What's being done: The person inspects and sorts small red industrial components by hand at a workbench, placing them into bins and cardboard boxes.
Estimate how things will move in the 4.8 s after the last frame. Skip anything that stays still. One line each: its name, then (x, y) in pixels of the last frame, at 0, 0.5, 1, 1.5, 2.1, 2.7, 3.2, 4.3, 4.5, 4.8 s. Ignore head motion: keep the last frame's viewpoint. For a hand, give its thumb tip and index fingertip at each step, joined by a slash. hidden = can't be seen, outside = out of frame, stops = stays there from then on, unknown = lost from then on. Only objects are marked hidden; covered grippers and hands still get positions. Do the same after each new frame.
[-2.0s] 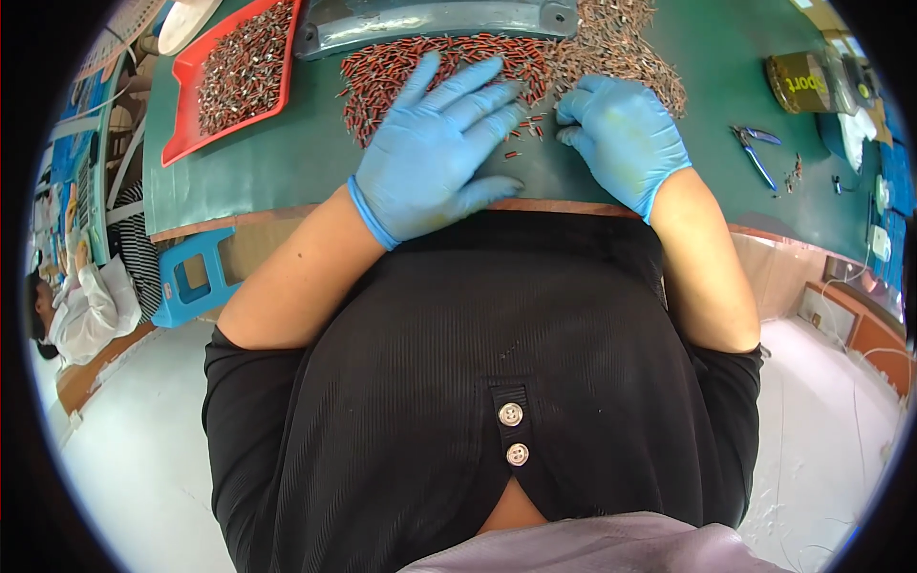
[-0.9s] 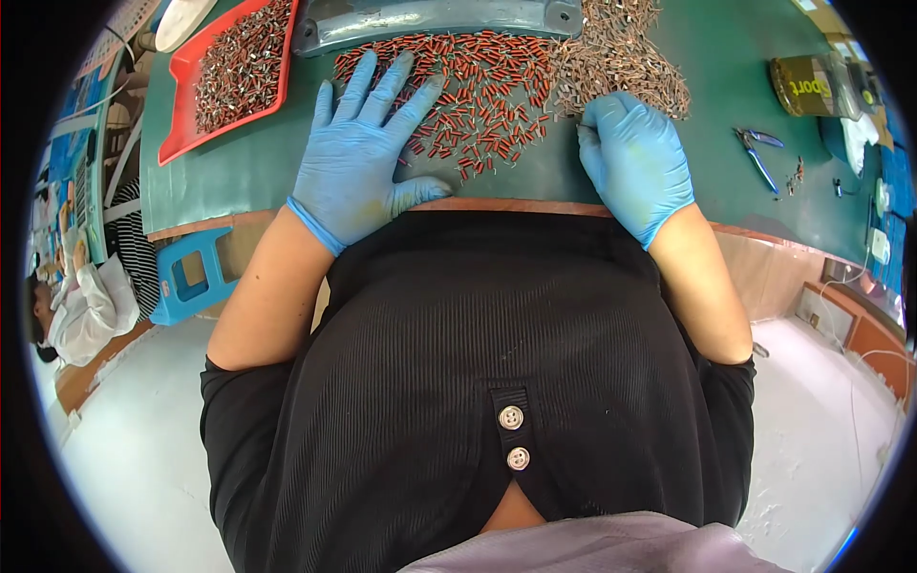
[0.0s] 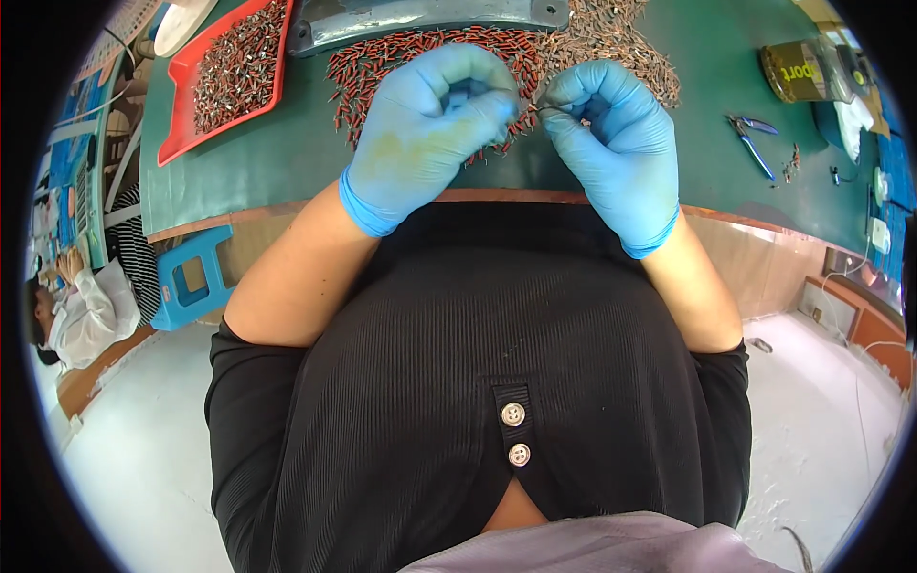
small red component: hidden hidden hidden hidden hidden hidden hidden (449, 44) outside outside
small metal part with wire lead: (536, 106) (523, 109) (503, 127) (502, 134) (498, 136) (481, 137) (482, 141) (462, 29) outside outside
left hand: (512, 124)/(520, 100) (512, 127)/(516, 103) (441, 165)/(443, 154) (438, 161)/(441, 151) (413, 161)/(410, 153) (423, 156)/(416, 149) (430, 156)/(426, 150) (450, 61)/(445, 42) (432, 13)/(429, 2) outside
right hand: (543, 121)/(545, 100) (530, 122)/(527, 99) (511, 139)/(508, 130) (510, 145)/(508, 134) (509, 146)/(508, 140) (491, 145)/(490, 139) (496, 148)/(493, 140) (466, 40)/(464, 35) outside outside

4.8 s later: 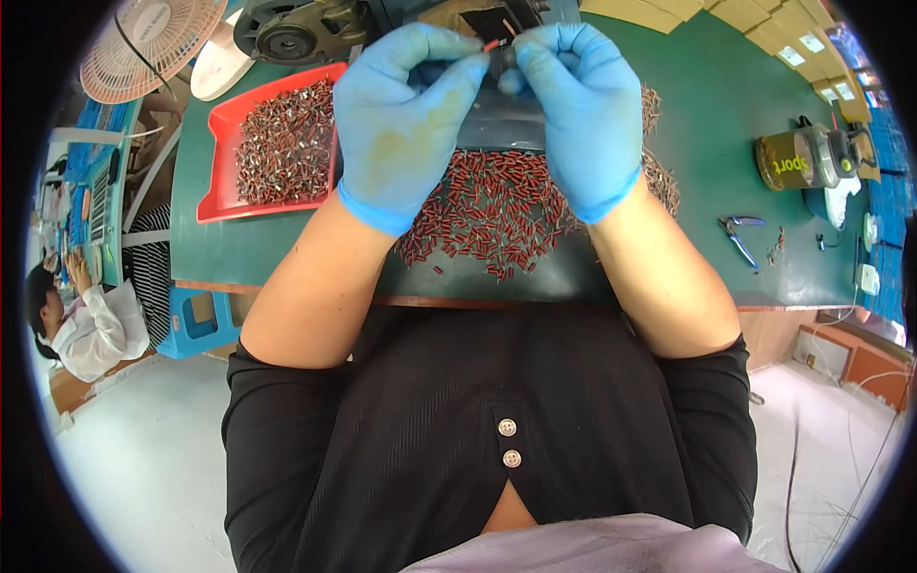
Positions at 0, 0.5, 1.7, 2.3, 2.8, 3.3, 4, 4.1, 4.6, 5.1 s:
small red component: (490, 46) (497, 22) (494, 36) outside outside hidden hidden hidden hidden hidden
small metal part with wire lead: (512, 30) (501, 2) (499, 17) outside hidden hidden hidden hidden hidden hidden
left hand: (480, 67)/(476, 50) (490, 37)/(486, 28) (490, 53)/(485, 41) (476, 15)/outside outside (492, 2)/outside (372, 65)/(363, 59) (288, 101)/(278, 96) (409, 261)/(411, 249) (429, 267)/(432, 259)
right hand: (516, 48)/(512, 44) (518, 19)/(522, 16) (509, 33)/(513, 29) (518, 2)/(525, 10) outside/(524, 5) outside/(523, 3) (596, 123)/(593, 116) (600, 201)/(598, 193) (585, 223)/(587, 218) (589, 220)/(592, 213)

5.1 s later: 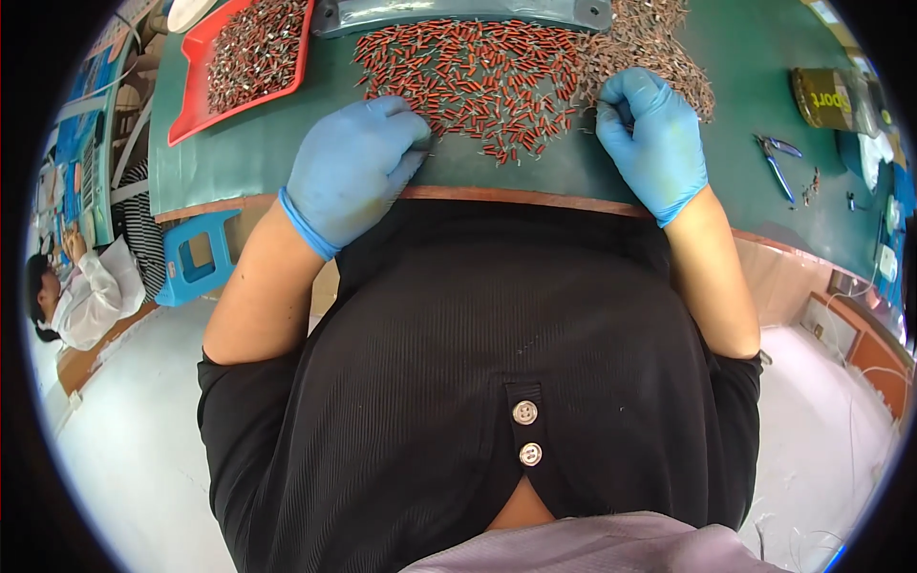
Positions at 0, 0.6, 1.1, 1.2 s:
small metal part with wire lead: hidden (583, 131) (550, 77) (548, 77)
left hand: (413, 151)/(417, 142) (431, 119)/(432, 101) (511, 91)/(523, 60) (512, 90)/(525, 58)
right hand: (611, 106)/(615, 95) (600, 124)/(604, 119) (561, 91)/(556, 67) (557, 87)/(554, 65)

